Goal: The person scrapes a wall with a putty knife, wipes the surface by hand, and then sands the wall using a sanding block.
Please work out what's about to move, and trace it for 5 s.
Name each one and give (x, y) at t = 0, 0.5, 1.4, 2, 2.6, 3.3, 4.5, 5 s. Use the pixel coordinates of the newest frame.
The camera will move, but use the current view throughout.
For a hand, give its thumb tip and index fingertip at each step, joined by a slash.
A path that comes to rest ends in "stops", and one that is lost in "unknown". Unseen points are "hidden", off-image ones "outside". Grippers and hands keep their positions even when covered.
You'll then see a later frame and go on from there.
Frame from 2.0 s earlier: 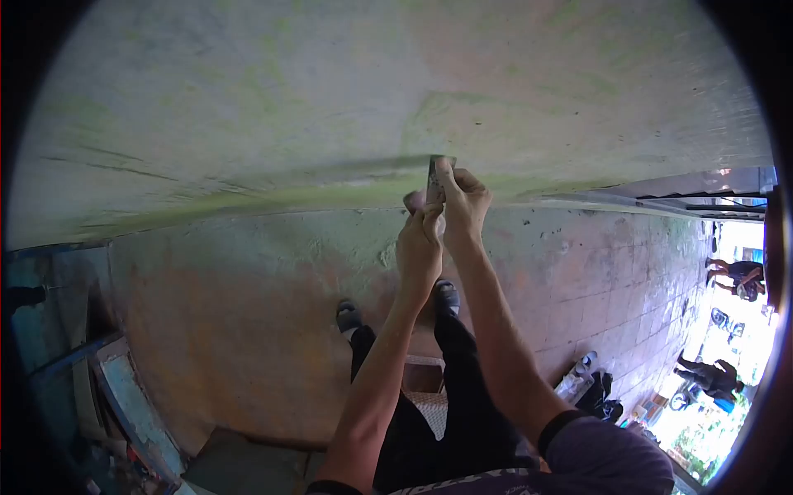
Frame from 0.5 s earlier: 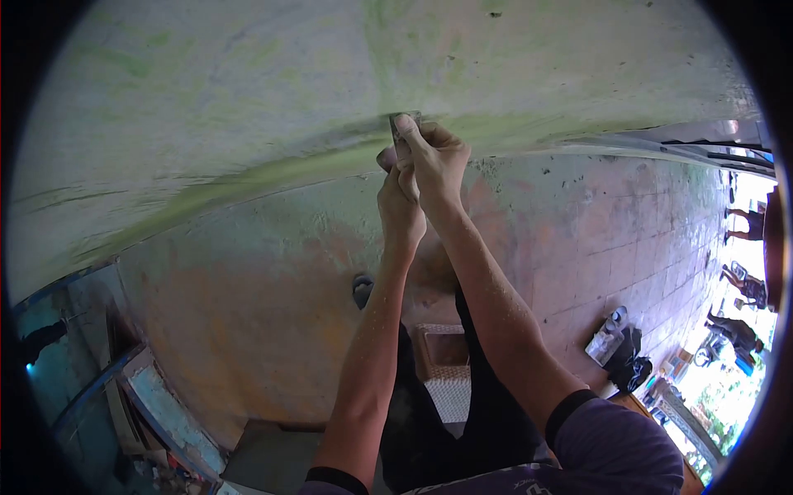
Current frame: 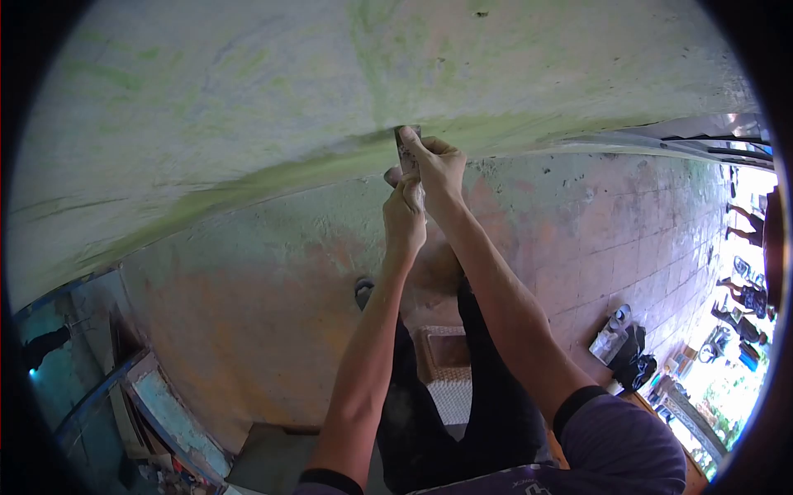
putty knife: (409, 163) (433, 154) (438, 151) (441, 156) (424, 162) (418, 162) (425, 165) (443, 154)
sanding block: (393, 176) (409, 160) (418, 158) (419, 164) (403, 170) (396, 174) (404, 174) (420, 157)
left hand: (412, 174)/(419, 174) (431, 170)/(437, 168) (445, 169)/(448, 166) (443, 170)/(447, 169) (423, 169)/(428, 174) (419, 177)/(423, 178) (426, 175)/(431, 176) (446, 167)/(443, 162)
right hand: (403, 129)/(406, 148) (432, 120)/(432, 143) (439, 125)/(436, 143) (442, 125)/(443, 143) (421, 130)/(422, 146) (413, 132)/(419, 151) (428, 135)/(430, 153) (453, 124)/(452, 142)

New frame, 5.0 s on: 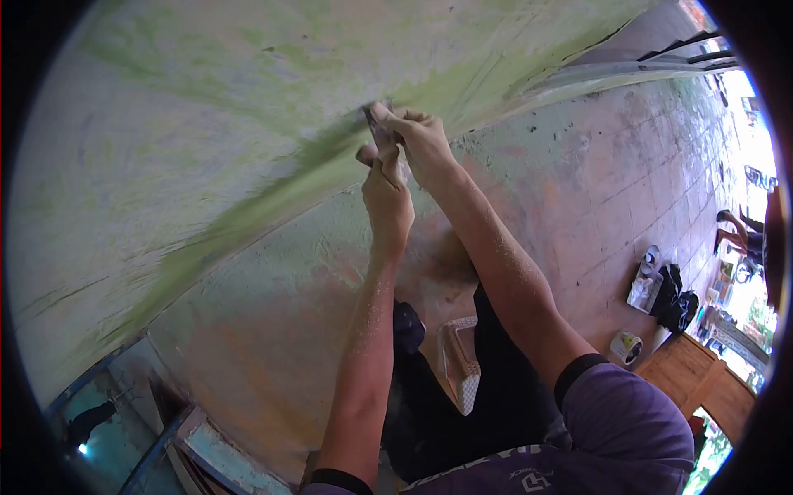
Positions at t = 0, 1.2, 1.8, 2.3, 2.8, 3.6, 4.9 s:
putty knife: (385, 144) (444, 239) (666, 182) hidden hidden hidden (359, 189)
sanding block: (365, 155) (425, 253) (423, 447) (422, 494) outside outside (400, 229)
left hand: (393, 156)/(395, 152) (459, 269)/(455, 270) (443, 443)/(392, 443) (438, 488)/outside outside/(420, 488) outside (394, 211)/(393, 213)
right hand: (378, 108)/(388, 128) (430, 266)/(446, 264) (677, 232)/(664, 173) unknown

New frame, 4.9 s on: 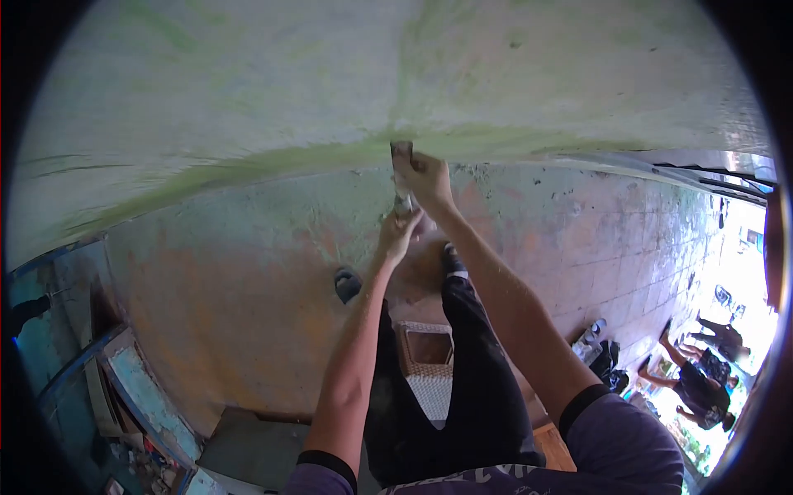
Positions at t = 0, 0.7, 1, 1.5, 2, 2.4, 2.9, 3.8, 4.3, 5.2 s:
putty knife: (401, 181) (396, 169) (391, 170) (392, 172) (393, 170) (396, 161) (392, 165) (405, 169) (409, 164) (424, 160)
sanding block: (419, 226) (410, 207) (410, 211) (410, 207) (406, 200) (409, 197) (412, 201) (416, 207) (423, 202) (437, 200)
left hand: (421, 210)/(416, 211) (407, 196)/(405, 196) (411, 196)/(401, 188) (406, 190)/(406, 185) (406, 187)/(403, 182) (407, 184)/(402, 174) (404, 186)/(398, 174) (414, 186)/(408, 188) (418, 185)/(413, 187) (431, 183)/(426, 181)
right hand: (398, 159)/(401, 168) (388, 152)/(391, 158) (383, 149)/(388, 158) (382, 141)/(387, 159) (389, 142)/(394, 161) (386, 135)/(391, 154) (383, 136)/(390, 157) (399, 145)/(404, 160) (402, 139)/(404, 153) (417, 133)/(419, 149)

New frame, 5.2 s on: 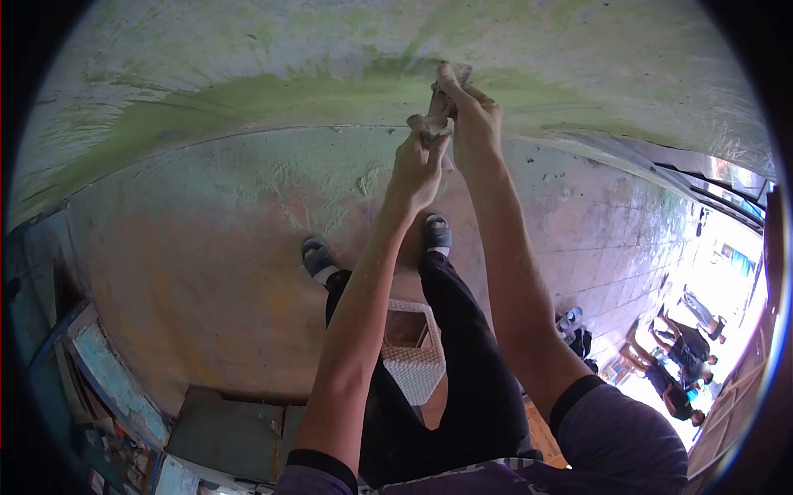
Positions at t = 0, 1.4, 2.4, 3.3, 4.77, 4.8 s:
putty knife: (439, 108) (410, 116) (415, 113) (466, 256) (607, 409) (601, 419)
sanding block: (446, 161) (420, 174) (419, 170) hidden outside outside
left hand: (443, 138)/(433, 137) (416, 147)/(408, 152) (416, 145)/(406, 143) (459, 286)/(432, 279) outside outside
right hand: (440, 70)/(436, 92) (406, 76)/(404, 98) (417, 71)/(415, 94) (489, 219)/(477, 233) (632, 388)/(614, 400) (628, 400)/(610, 410)

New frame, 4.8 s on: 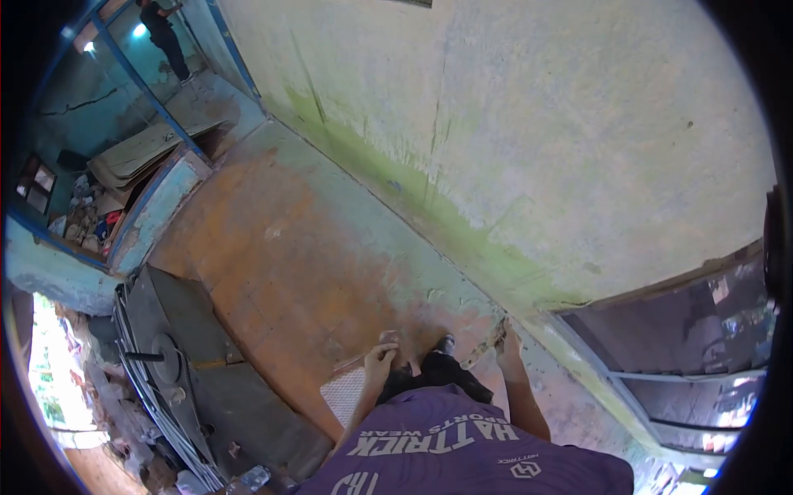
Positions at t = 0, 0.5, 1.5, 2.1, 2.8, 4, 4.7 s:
putty knife: (497, 335) (473, 360) (489, 267) (489, 261) (501, 265) (503, 266) (509, 268)
sanding block: (390, 344) (453, 384) (484, 286) (483, 281) (492, 286) (493, 275) (505, 289)
left hand: (394, 349)/(396, 348) (458, 369)/(459, 381) (485, 276)/(483, 273) (486, 271)/(485, 274) (495, 274)/(494, 280) (496, 278)/(495, 275) (507, 280)/(508, 281)
right hand: (508, 318)/(501, 325) (497, 343)/(492, 343) (496, 257)/(495, 268) (496, 251)/(495, 261) (508, 256)/(506, 263) (510, 258)/(507, 270) (515, 254)/(513, 262)

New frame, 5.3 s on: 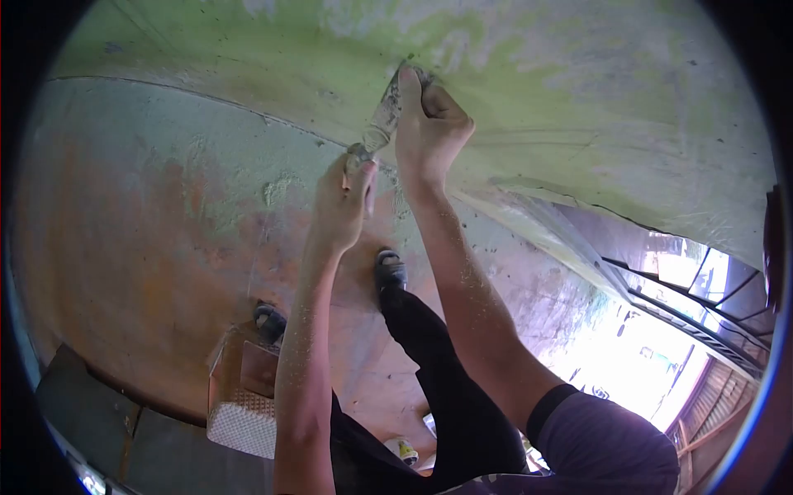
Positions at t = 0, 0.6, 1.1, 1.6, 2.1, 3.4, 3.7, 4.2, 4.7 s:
putty knife: (384, 116) (388, 102) (456, 107) (439, 141) (516, 143) (475, 132) (469, 116) (442, 116) (417, 118)
sanding block: (369, 196) (370, 184) (400, 118) (397, 165) (450, 147) (422, 154) (413, 138) (382, 142) (382, 133)
left hand: (375, 162)/(375, 169) (377, 145)/(373, 141) (421, 150)/(407, 142) (416, 181)/(405, 179) (476, 186)/(453, 157) (447, 177)/(430, 166) (445, 165)/(422, 151) (401, 165)/(382, 158) (399, 154)/(395, 153)
right hand: (413, 77)/(428, 125) (415, 54)/(418, 97) (507, 67)/(482, 89) (462, 114)/(454, 137) (568, 109)/(555, 120) (510, 92)/(499, 138) (521, 61)/(501, 107) (489, 62)/(468, 92) (455, 78)/(444, 118)

